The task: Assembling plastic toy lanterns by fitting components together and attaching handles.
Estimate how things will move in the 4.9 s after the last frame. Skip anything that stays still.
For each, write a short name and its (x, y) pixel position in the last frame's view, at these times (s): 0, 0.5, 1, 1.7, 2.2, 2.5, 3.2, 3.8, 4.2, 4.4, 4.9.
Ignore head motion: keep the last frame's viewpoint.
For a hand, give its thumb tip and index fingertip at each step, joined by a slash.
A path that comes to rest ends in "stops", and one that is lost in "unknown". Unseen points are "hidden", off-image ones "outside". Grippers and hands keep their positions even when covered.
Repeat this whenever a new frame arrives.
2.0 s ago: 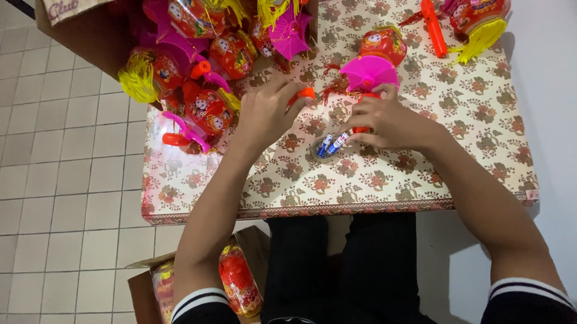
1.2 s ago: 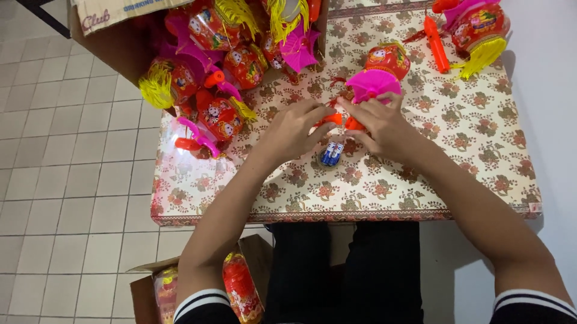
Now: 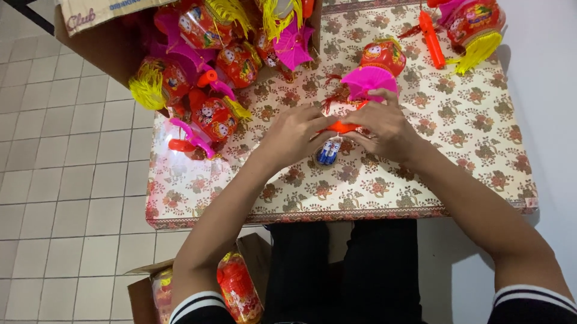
orange plastic lantern handle: (334, 127) (337, 124) (338, 123) (340, 123) (338, 123) (338, 122) (338, 124) (338, 123) (341, 118) (338, 118) (336, 123)
left hand: (334, 134)/(335, 124) (337, 132)/(338, 120) (337, 130)/(338, 118) (334, 132)/(334, 112) (330, 126)/(331, 117) (331, 128)/(332, 116) (330, 131)/(335, 117) (335, 131)/(335, 113) (331, 122)/(331, 114) (329, 127)/(331, 112) (335, 131)/(333, 116)
right hand: (345, 133)/(344, 123) (344, 131)/(346, 117) (342, 131)/(344, 120) (346, 127)/(347, 115) (345, 127)/(347, 120) (345, 129)/(348, 120) (345, 130)/(347, 118) (347, 126)/(349, 115) (345, 124)/(347, 109) (345, 123)/(345, 109) (345, 123)/(345, 115)

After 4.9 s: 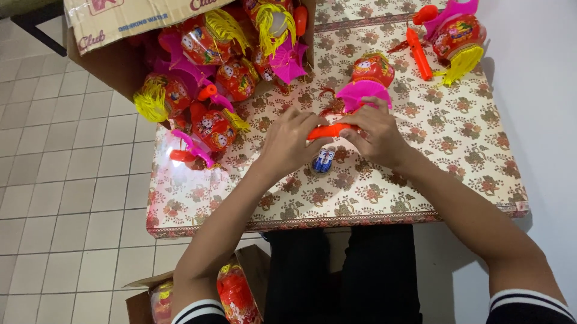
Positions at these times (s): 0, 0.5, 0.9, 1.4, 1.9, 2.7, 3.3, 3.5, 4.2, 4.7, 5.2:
red toy lantern with pink canopy and yellow tassel: (371, 78) (371, 78) (371, 78) (371, 78) (371, 86) (399, 59) (413, 49) (408, 48) stops
orange plastic lantern handle: (329, 131) (330, 132) (332, 129) (328, 123) (297, 95) (378, 77) (372, 59) stops
red toy lantern with pink canopy and yellow tassel: (213, 132) (213, 132) (213, 132) (213, 132) (213, 132) (213, 132) (213, 132) (213, 132) (222, 141) (308, 100) (349, 75)
orange plastic lantern handle: hidden hidden hidden hidden hidden hidden hidden hidden hidden (199, 146) (251, 133)
left hand: (329, 139)/(327, 125) (328, 141)/(330, 125) (330, 138)/(329, 124) (327, 131)/(321, 119) (296, 114)/(296, 94) (378, 75)/(382, 67) (353, 81)/(353, 67) (318, 110)/(310, 90) (229, 164)/(205, 124) (279, 147)/(262, 84) (289, 126)/(295, 117)
right hand: (339, 132)/(338, 124) (343, 126)/(348, 128) (338, 129)/(342, 126) (373, 98)/(365, 101) (373, 103)/(370, 69) (392, 71)/(416, 38) (402, 57)/(421, 39) (373, 83)/(376, 74) (272, 134)/(275, 122) (322, 117)/(320, 68) (364, 73)/(371, 57)

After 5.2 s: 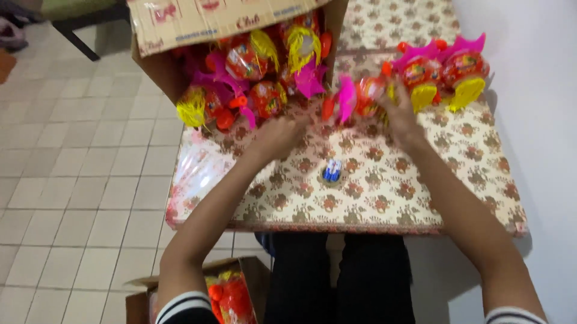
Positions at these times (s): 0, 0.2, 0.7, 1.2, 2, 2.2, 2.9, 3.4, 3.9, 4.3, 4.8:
red toy lantern with pink canopy and yellow tassel: (364, 97) (352, 105) (349, 95) stops
orange plastic lantern handle: (276, 138) (290, 136) (321, 132) (325, 144) (323, 141) (325, 142) (319, 143) (317, 147) (306, 162) (298, 129) (312, 127)
small orange handle cap: hidden hidden hidden hidden (340, 141) hidden hidden hidden (338, 140) (326, 153) (328, 154)
left hand: (306, 138)/(312, 130) (319, 134)/(316, 130) (324, 142)/(318, 127) (327, 154)/(325, 138) (325, 148)/(320, 134) (323, 145)/(316, 141) (329, 154)/(324, 139) (329, 158)/(322, 149) (319, 147)/(322, 152) (296, 115)/(306, 110) (317, 134)/(320, 121)
right hand: (378, 95)/(384, 83) (359, 100)/(366, 87) (352, 113)/(359, 86) (330, 144)/(333, 132) (331, 146)/(335, 135) (332, 143)/(342, 140) (333, 134)/(340, 140) (328, 139)/(333, 144) (337, 140)/(339, 142) (331, 148)/(337, 142) (328, 170)/(330, 166)

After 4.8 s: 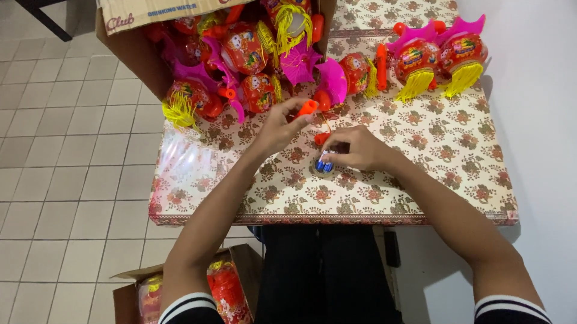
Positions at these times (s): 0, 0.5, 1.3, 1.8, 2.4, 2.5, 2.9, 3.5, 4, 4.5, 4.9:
orange plastic lantern handle: (305, 110) (315, 129) (322, 130) (320, 129) (314, 127) (309, 121) (305, 123) (313, 132) (317, 132) stops
small orange handle cap: (321, 139) (321, 139) (321, 139) (321, 139) (321, 139) (321, 139) (322, 138) (328, 132) (331, 131) (333, 133) (337, 130)
pair of blue and white batteries: (325, 162) (338, 129) (340, 128) (340, 129) hidden hidden hidden hidden hidden hidden hidden
left hand: (311, 117)/(314, 104) (326, 137)/(331, 124) (328, 135)/(336, 122) (327, 132)/(334, 121) (327, 129)/(331, 122) (324, 124)/(322, 125) (313, 128)/(312, 133) (318, 140)/(314, 140) (321, 140)/(320, 136) (319, 142)/(322, 132) (324, 140)/(326, 128)
right hand: (322, 157)/(324, 152) (338, 130)/(341, 120) (344, 129)/(346, 126) (343, 129)/(346, 125) (335, 135)/(332, 124) (333, 133)/(326, 120) (327, 140)/(325, 129) (323, 142)/(323, 128) (326, 136)/(326, 125) stops

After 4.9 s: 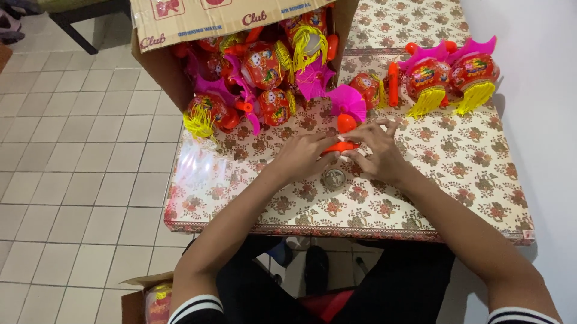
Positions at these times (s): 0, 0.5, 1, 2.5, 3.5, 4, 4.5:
red toy lantern with pink canopy and yellow tassel: (362, 94) (362, 94) (362, 94) (362, 94) (362, 94) (362, 94) (360, 115)
orange plastic lantern handle: (334, 148) (334, 146) (335, 147) (339, 142) (337, 146) (340, 147) (317, 118)
small orange handle cap: (351, 146) (350, 144) hidden (361, 138) (357, 142) (344, 128) (328, 112)
left hand: (338, 155)/(339, 143) (341, 152)/(339, 141) (340, 153)/(342, 140) (335, 151)/(335, 146) (337, 161)/(333, 143) (339, 156)/(340, 137) (319, 129)/(318, 117)
right hand: (342, 153)/(344, 140) (344, 150)/(347, 139) (349, 143)/(354, 149) (353, 140)/(354, 134) (349, 143)/(354, 141) (352, 148)/(354, 145) (380, 122)/(374, 96)

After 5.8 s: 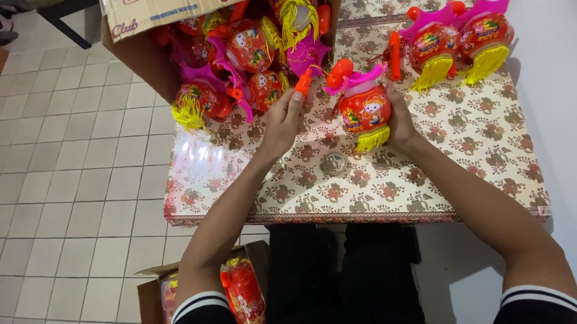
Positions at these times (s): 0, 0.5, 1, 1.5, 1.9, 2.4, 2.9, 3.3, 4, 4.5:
red toy lantern with pink canopy and yellow tassel: (363, 106) (362, 96) (349, 87) (342, 88) stops
orange plastic lantern handle: (302, 87) (307, 92) (315, 133) (323, 130) (330, 129) (333, 133) (331, 130) (328, 137) (331, 133) (335, 130)
small orange handle cap: (307, 76) (314, 79) (330, 131) (341, 127) hidden hidden hidden hidden hidden hidden
left hand: (296, 94)/(314, 101) (311, 104)/(314, 93) (317, 140)/(315, 141) (323, 139)/(326, 127) (331, 140)/(329, 126) (328, 139)/(325, 132) (331, 140)/(330, 129) (327, 132)/(323, 144) (327, 129)/(334, 121) (332, 132)/(334, 126)
right hand: (394, 79)/(360, 91) (372, 95)/(380, 69) (356, 105)/(372, 71) (369, 98)/(360, 88) (338, 133)/(344, 119) (338, 141)/(346, 128) (334, 137)/(339, 119) (336, 142)/(340, 131) (336, 135)/(341, 122) (338, 132)/(342, 120)

